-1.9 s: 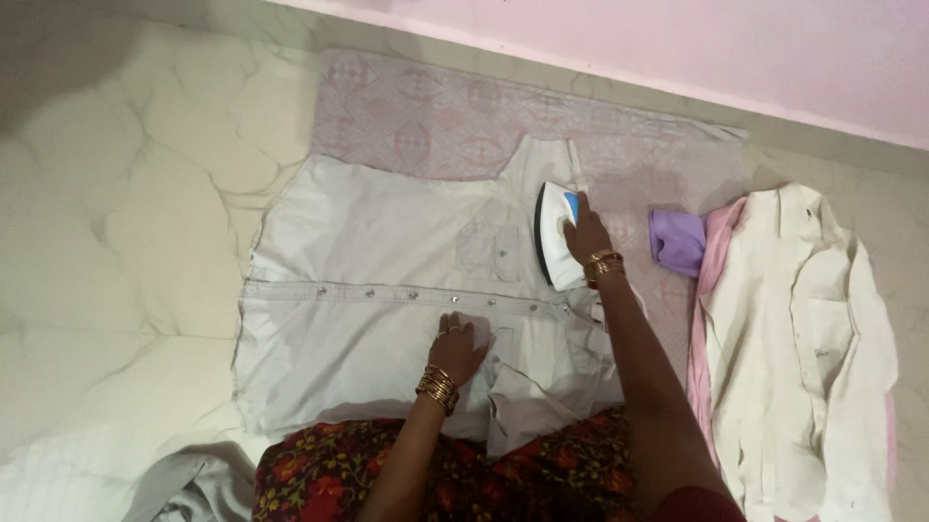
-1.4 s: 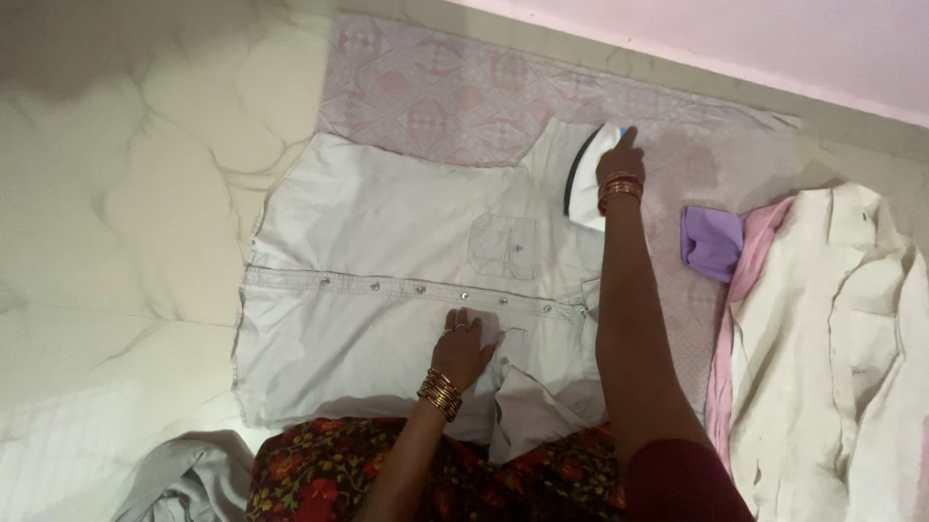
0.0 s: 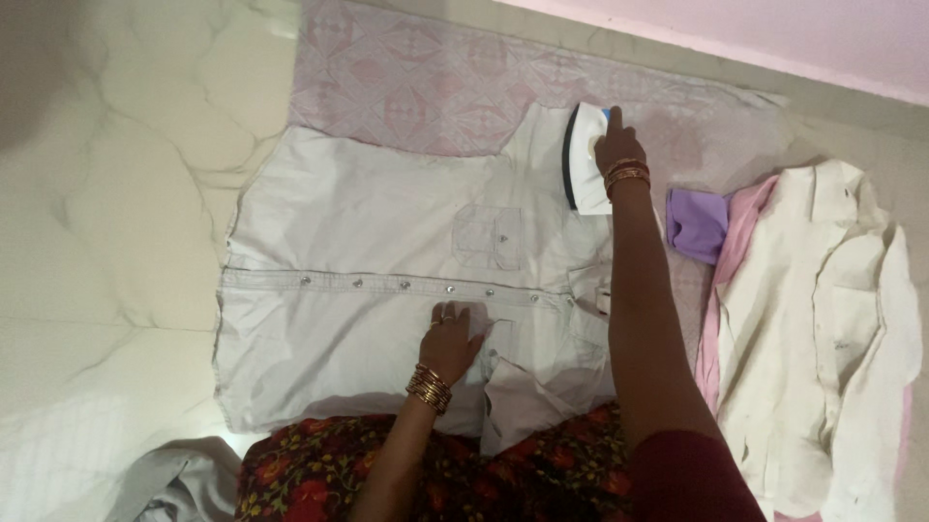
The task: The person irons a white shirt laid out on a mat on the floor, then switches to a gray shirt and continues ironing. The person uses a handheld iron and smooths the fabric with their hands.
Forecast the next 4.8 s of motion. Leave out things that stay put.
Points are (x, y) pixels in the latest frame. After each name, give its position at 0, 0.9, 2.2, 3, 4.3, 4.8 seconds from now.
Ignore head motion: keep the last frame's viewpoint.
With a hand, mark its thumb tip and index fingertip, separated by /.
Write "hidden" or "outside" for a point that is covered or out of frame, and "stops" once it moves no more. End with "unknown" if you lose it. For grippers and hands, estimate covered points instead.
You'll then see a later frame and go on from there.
white and blue electric iron: (589, 161) (567, 222) (531, 169) (534, 179) (568, 157) (603, 240)
left hand: (479, 338)/(462, 309) (484, 332)/(465, 307) (485, 331)/(466, 306) (485, 333)/(465, 309) (479, 326)/(460, 301) (470, 321)/(453, 298)
right hand: (602, 141)/(618, 109) (572, 199)/(583, 163) (547, 147)/(561, 116) (548, 156)/(562, 124) (586, 133)/(608, 104) (616, 215)/(640, 186)

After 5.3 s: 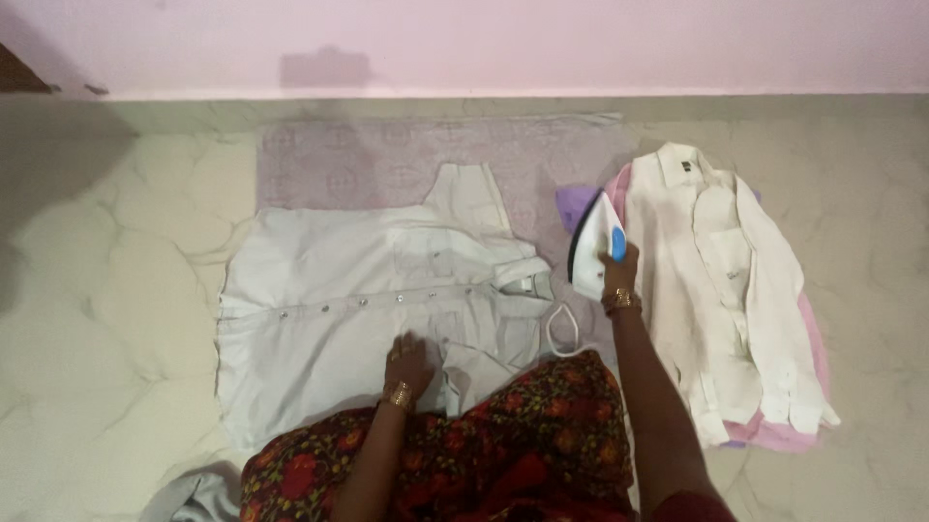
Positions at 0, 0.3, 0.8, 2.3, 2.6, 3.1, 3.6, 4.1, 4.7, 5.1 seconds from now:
white and blue electric iron: (597, 249) (607, 240) (608, 268) (612, 276) stops
white short-sleeved button-up shirt: (377, 302) (377, 302) (377, 302) (372, 293) (370, 297) (372, 288) (387, 286) (412, 291) (437, 294) (470, 317)
left hand: (430, 365)/(420, 337) (444, 382)/(437, 358) (447, 380)/(439, 362) (443, 380)/(434, 364) (462, 394)/(457, 376) (381, 352)/(380, 341) (277, 379)/(275, 373) (340, 347)/(322, 330) (373, 378)/(375, 358) (361, 366)/(361, 354)
right hand: (600, 249)/(619, 238) (604, 245)/(622, 237) (597, 276)/(619, 267) (462, 376)/(457, 337) (467, 395)/(451, 358) (491, 330)/(495, 316) (523, 329)/(531, 309) (515, 340)/(525, 310) (482, 340)/(476, 326) (551, 331)/(550, 313)

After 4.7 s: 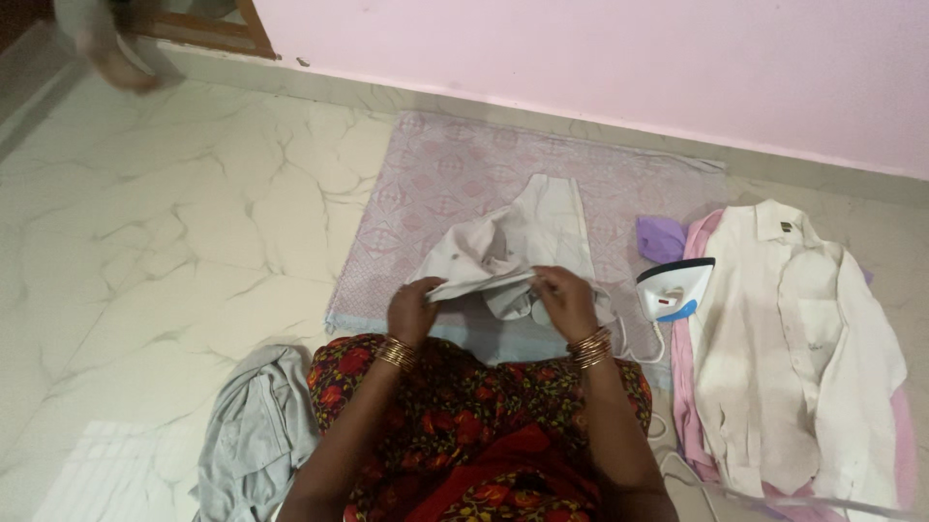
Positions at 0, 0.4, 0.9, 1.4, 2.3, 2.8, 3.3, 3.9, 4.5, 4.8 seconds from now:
white short-sleeved button-up shirt: (505, 254) (528, 274) (558, 302) (648, 243) outside outside (816, 315) (776, 326) (805, 337) (805, 337)
left hand: (436, 299)/(442, 282) (432, 270)/(434, 264) (495, 333)/(494, 301) (454, 201)/(457, 196) outside outside (745, 386)/(732, 381) (643, 442)/(643, 440) (308, 340)/(296, 333) (253, 455)/(203, 472)
right hand: (532, 281)/(529, 272) (592, 283)/(595, 270) (627, 333)/(622, 297) (771, 205)/(805, 175) outside outside outside (891, 468)/(913, 486) (840, 309)/(847, 300) (562, 304)/(560, 295)

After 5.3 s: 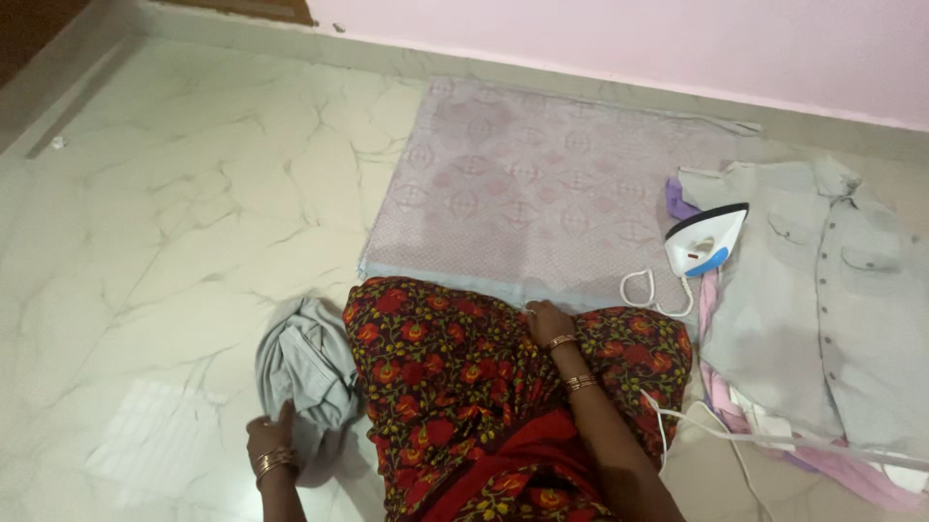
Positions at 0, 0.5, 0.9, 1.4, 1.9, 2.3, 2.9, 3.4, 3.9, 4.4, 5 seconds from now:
gray polo shirt: (308, 380) (364, 267) (511, 330) (581, 315) (493, 289) (494, 293) (468, 293) (457, 264) (526, 266) (521, 222) (491, 229)
left hand: (291, 397)/(265, 416) (369, 231)/(360, 227) (574, 407)/(570, 372) (499, 332)/(496, 309) (377, 291)/(360, 274) (366, 289)/(354, 276) (322, 271)/(313, 263) (302, 209)/(281, 201) (533, 270)/(530, 243) (522, 183)/(534, 183) (328, 129)/(337, 130)
right hand: (529, 311)/(529, 306) (528, 308)/(526, 302) (527, 287)/(508, 284) (623, 272)/(589, 259) (668, 254)/(640, 232) (607, 269)/(585, 258) (600, 281)/(587, 279) (638, 253)/(653, 237) (538, 245)/(526, 237) (521, 270)/(559, 224) (653, 205)/(660, 187)

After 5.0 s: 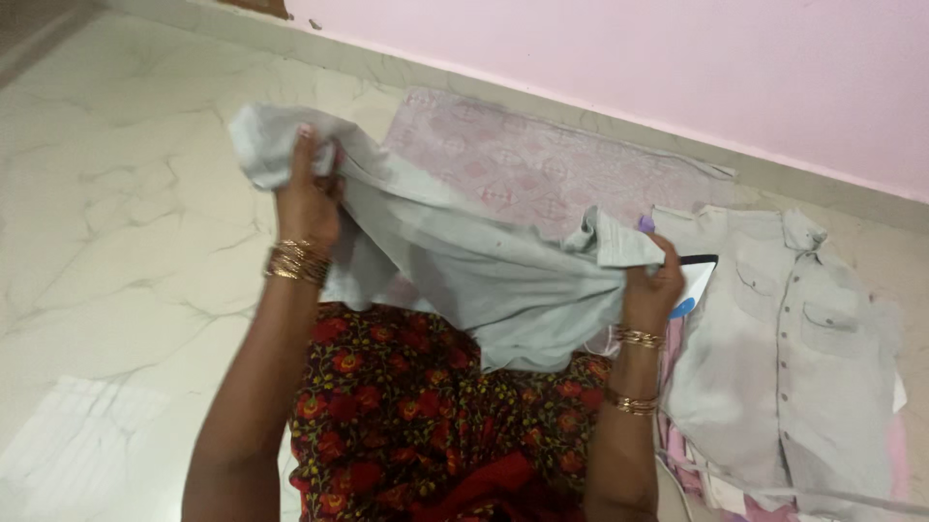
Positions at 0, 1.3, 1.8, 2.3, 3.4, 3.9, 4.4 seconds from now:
gray polo shirt: (464, 261) (509, 90) (442, 205) (441, 216) (446, 231) stops
left hand: (302, 135)/(314, 137) outside (312, 226)/(316, 245) (299, 262)/(303, 271) (320, 288)/(317, 294) stops
right hand: (636, 252)/(644, 234) (785, 101)/(790, 70) (592, 281)/(587, 281) (585, 305)/(578, 309) (579, 325)/(575, 321) (538, 310)/(548, 298) (524, 339)/(519, 341)

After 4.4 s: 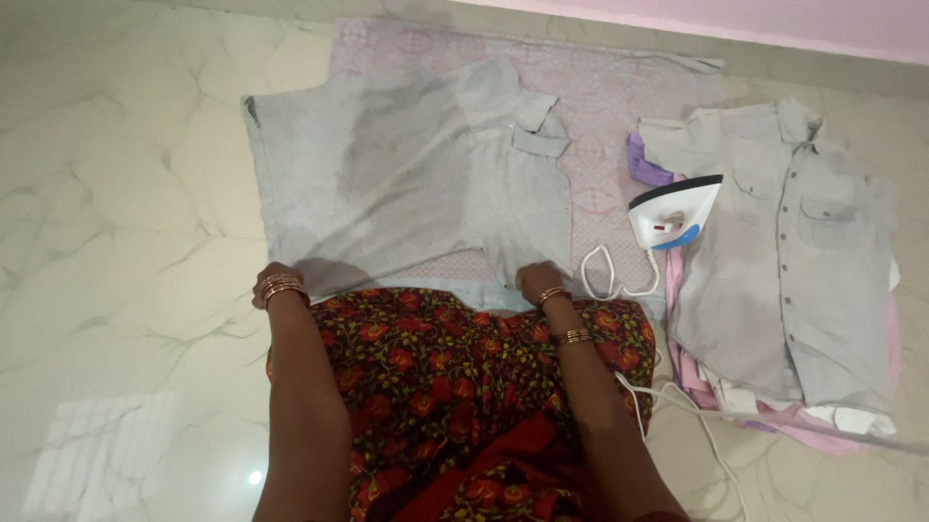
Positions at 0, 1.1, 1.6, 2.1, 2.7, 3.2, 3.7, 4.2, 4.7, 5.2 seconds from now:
white and blue electric iron: (674, 213) (674, 213) (674, 213) (681, 213) (619, 183) (502, 215) (502, 191) (506, 213) (522, 194) (532, 188)
left hand: (291, 275)/(286, 280) (289, 287)/(275, 294) (289, 278)/(271, 291) (294, 274)/(289, 279) (382, 267)/(379, 262) (377, 272)/(367, 259) (373, 267)/(360, 268) stops
right hand: (524, 282)/(519, 284) (508, 278)/(508, 270) (532, 257)/(537, 247) (674, 227)/(707, 232) (619, 212)/(643, 200) (486, 219)/(492, 198) (499, 174)/(518, 163) (506, 199)/(523, 185) (522, 176)/(541, 172) (534, 168)/(554, 163)

